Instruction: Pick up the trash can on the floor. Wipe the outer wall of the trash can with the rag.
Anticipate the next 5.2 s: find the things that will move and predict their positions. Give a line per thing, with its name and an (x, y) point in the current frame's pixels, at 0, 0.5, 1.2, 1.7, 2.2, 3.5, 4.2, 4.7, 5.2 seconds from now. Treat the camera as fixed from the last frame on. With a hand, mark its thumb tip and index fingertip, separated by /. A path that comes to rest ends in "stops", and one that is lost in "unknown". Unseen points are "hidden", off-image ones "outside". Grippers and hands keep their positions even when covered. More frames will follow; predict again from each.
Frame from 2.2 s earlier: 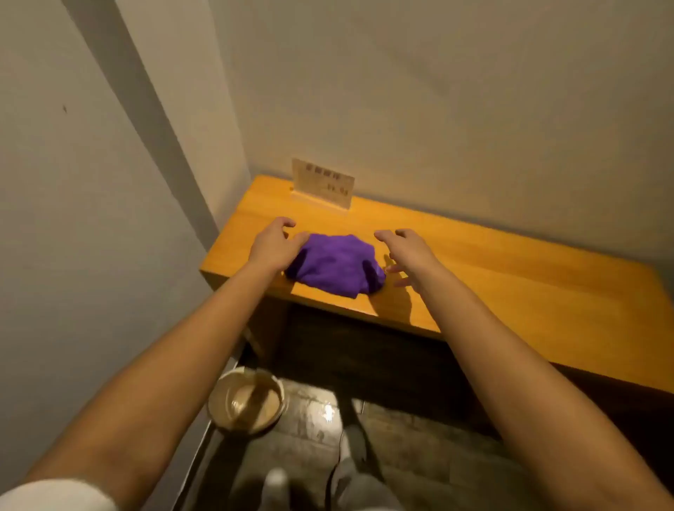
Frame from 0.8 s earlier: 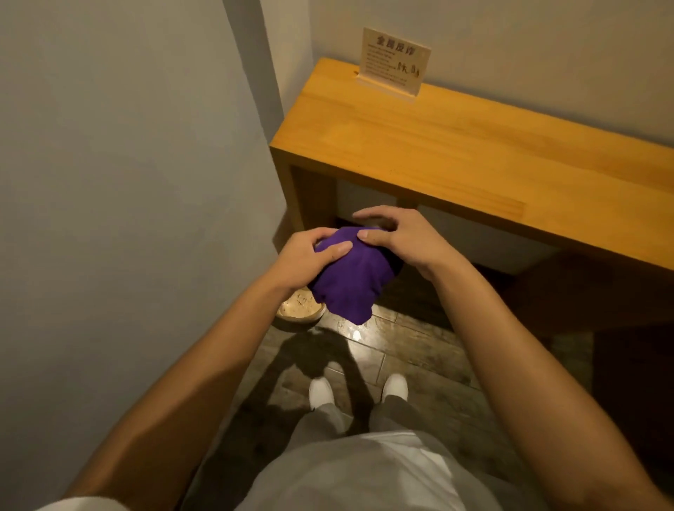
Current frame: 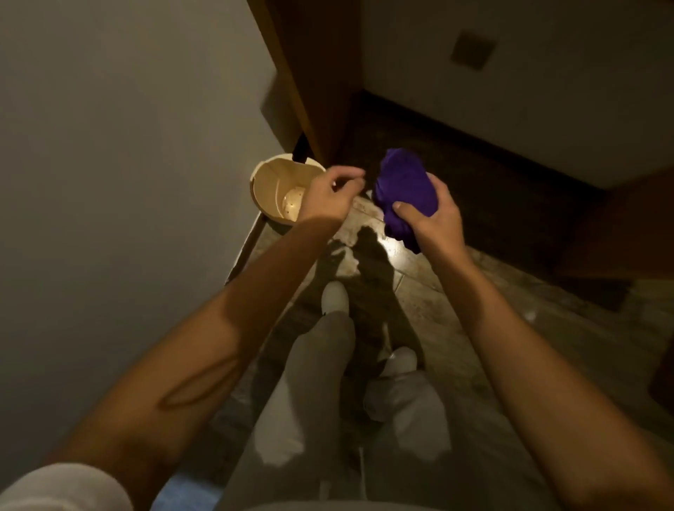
purple rag: (404, 197) (382, 200) (391, 184) (380, 197) (378, 199) (366, 192) (401, 194) (368, 194) (381, 192)
beige plastic trash can: (284, 191) (295, 194) (347, 209) (361, 218) (357, 210) (364, 209) (354, 203) (352, 209) (349, 212)
left hand: (358, 182)/(363, 176) (337, 203)/(323, 195) (335, 195)/(332, 188) (356, 193)/(363, 194) (345, 185)/(350, 195) (350, 169)/(363, 184) (348, 189)/(350, 188) (340, 191)/(340, 187) (336, 185)/(341, 186)
right hand: (394, 202)/(426, 172) (378, 198)/(388, 191) (395, 176)/(397, 170) (376, 196)/(390, 174) (379, 193)/(384, 185) (359, 193)/(366, 179) (405, 187)/(408, 187) (365, 200)/(372, 187) (385, 190)/(393, 178)

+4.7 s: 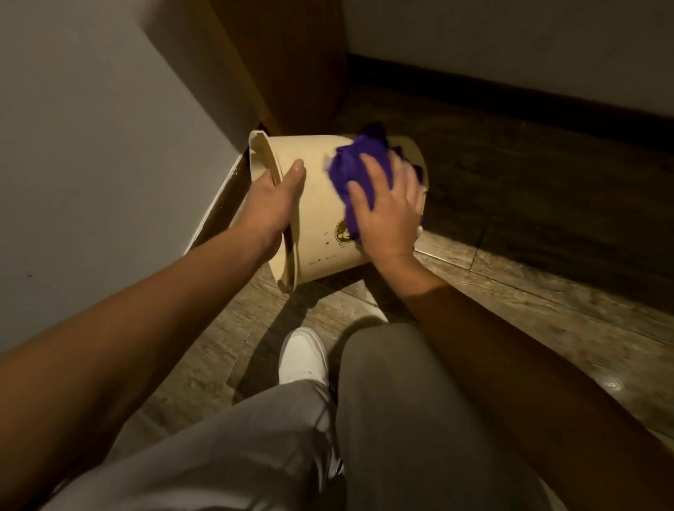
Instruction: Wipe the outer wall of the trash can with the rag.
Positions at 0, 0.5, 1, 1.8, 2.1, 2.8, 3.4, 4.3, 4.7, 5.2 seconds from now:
purple rag: (361, 176) (387, 160) (404, 191) (380, 194) (425, 189) (448, 219) (357, 175) (373, 174) (474, 215) (373, 161)
beige plastic trash can: (332, 206) (327, 213) (323, 215) (348, 216) (356, 209) (357, 216) (359, 211) (356, 208) (369, 207) (367, 214)
left hand: (297, 161)/(301, 161) (284, 147)/(303, 157) (270, 157)/(283, 162) (314, 201)/(319, 193) (321, 170)/(326, 173) (302, 168)/(310, 184) (324, 150)/(337, 164) (334, 125)/(344, 159) (342, 112)/(331, 144) (341, 140)/(354, 162)
right hand: (356, 184)/(369, 161) (395, 148)/(409, 126) (408, 174)/(417, 185) (378, 187)/(394, 172) (433, 172)/(444, 167) (446, 213)/(467, 206) (347, 176)/(363, 145) (366, 197)/(383, 163) (477, 207)/(496, 195) (371, 170)/(390, 138)

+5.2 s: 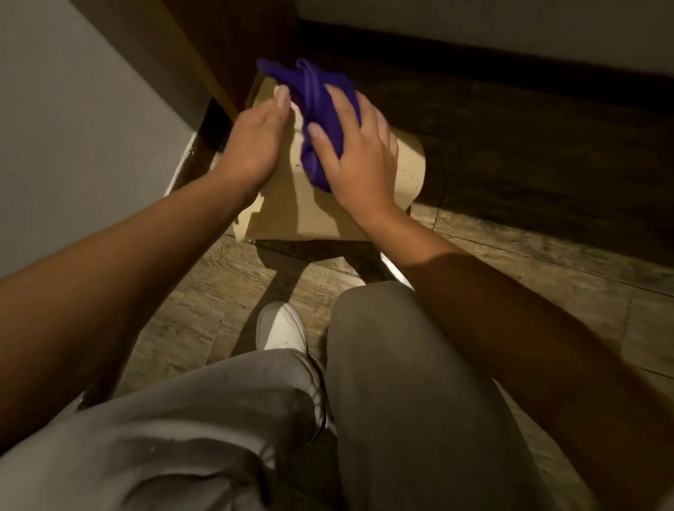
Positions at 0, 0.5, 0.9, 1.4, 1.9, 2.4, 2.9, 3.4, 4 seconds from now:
purple rag: (321, 119) (420, 141) (363, 138) (427, 146) (412, 160) (341, 199) (403, 153) (398, 154) (342, 147)
beige plastic trash can: (321, 174) (323, 168) (317, 172) (323, 169) (327, 175) (324, 165) (323, 168) (303, 158) (307, 171)
left hand: (284, 96)/(303, 123) (282, 102)/(285, 103) (261, 125)/(285, 160) (281, 133)/(290, 133) (273, 151)/(281, 140) (271, 112)/(277, 111) (280, 126)/(295, 127) (288, 199)/(281, 158) (265, 216)/(273, 162)
right hand: (320, 128)/(336, 95) (427, 110)/(437, 115) (369, 132)/(384, 116) (436, 112)/(448, 114) (408, 125)/(420, 142) (333, 191)/(342, 172) (397, 129)/(412, 124) (397, 129)/(409, 116) (337, 156)/(358, 133)

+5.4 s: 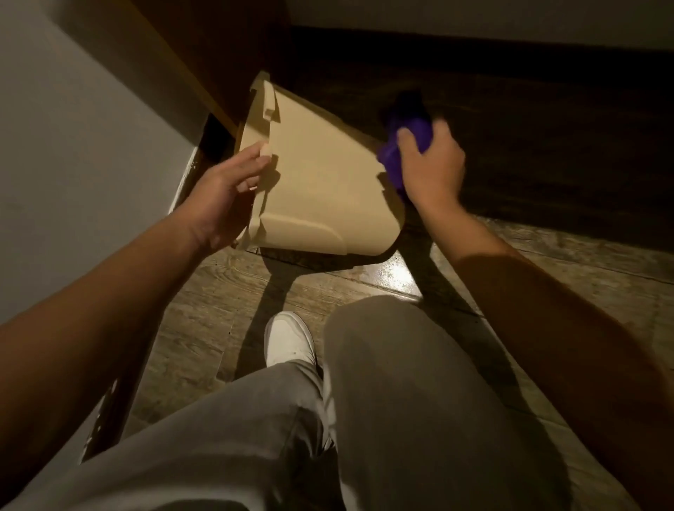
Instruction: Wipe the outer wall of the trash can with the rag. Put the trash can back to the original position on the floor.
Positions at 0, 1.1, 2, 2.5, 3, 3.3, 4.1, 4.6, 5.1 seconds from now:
purple rag: (403, 144) (419, 158) (356, 203) (340, 171) (360, 183) (341, 184) (338, 197) outside hidden
beige plastic trash can: (318, 177) (309, 184) (292, 190) (277, 187) (259, 183) (241, 164) (227, 182) (223, 175) (223, 175)
left hand: (264, 162)/(284, 155) (254, 159)/(261, 153) (201, 154)/(217, 165) unknown
right hand: (406, 131)/(419, 130) (423, 149)/(445, 132) (359, 238)/(359, 199) (337, 190)/(352, 149) (350, 150)/(356, 142) (286, 115)/(313, 135) (291, 154)/(310, 163) outside unknown

